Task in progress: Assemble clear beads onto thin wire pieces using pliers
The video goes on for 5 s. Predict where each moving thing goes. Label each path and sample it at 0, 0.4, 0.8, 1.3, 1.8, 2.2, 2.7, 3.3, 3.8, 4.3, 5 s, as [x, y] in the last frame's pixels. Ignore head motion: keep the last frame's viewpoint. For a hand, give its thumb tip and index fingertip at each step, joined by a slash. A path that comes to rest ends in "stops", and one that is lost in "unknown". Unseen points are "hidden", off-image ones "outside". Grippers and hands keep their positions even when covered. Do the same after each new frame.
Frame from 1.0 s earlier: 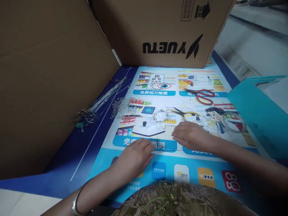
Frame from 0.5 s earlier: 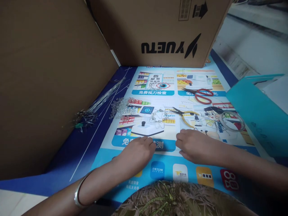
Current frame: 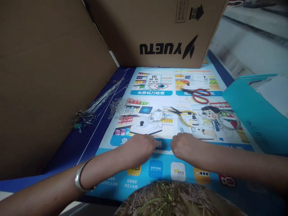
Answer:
small bunch of short metal wires: [158, 143] [151, 134] [155, 143] [158, 144] [165, 134] [160, 134] [164, 130] [167, 126] stops
long thin silver wire strands: hidden hidden hidden hidden hidden hidden hidden hidden hidden [108, 91] [68, 48]
left hand: [149, 148]/[150, 149] [146, 141]/[146, 144] [149, 146]/[148, 146] [148, 145]/[151, 147] [161, 137]/[161, 139] [156, 136]/[160, 135] [143, 127]/[148, 126] [112, 98]/[109, 96] unknown
right hand: [182, 147]/[182, 152] [183, 145]/[183, 146] [184, 143]/[189, 146] [185, 145]/[189, 145] [167, 140]/[165, 133] [164, 138]/[161, 137] [166, 135]/[164, 137] [165, 133]/[169, 138] stops

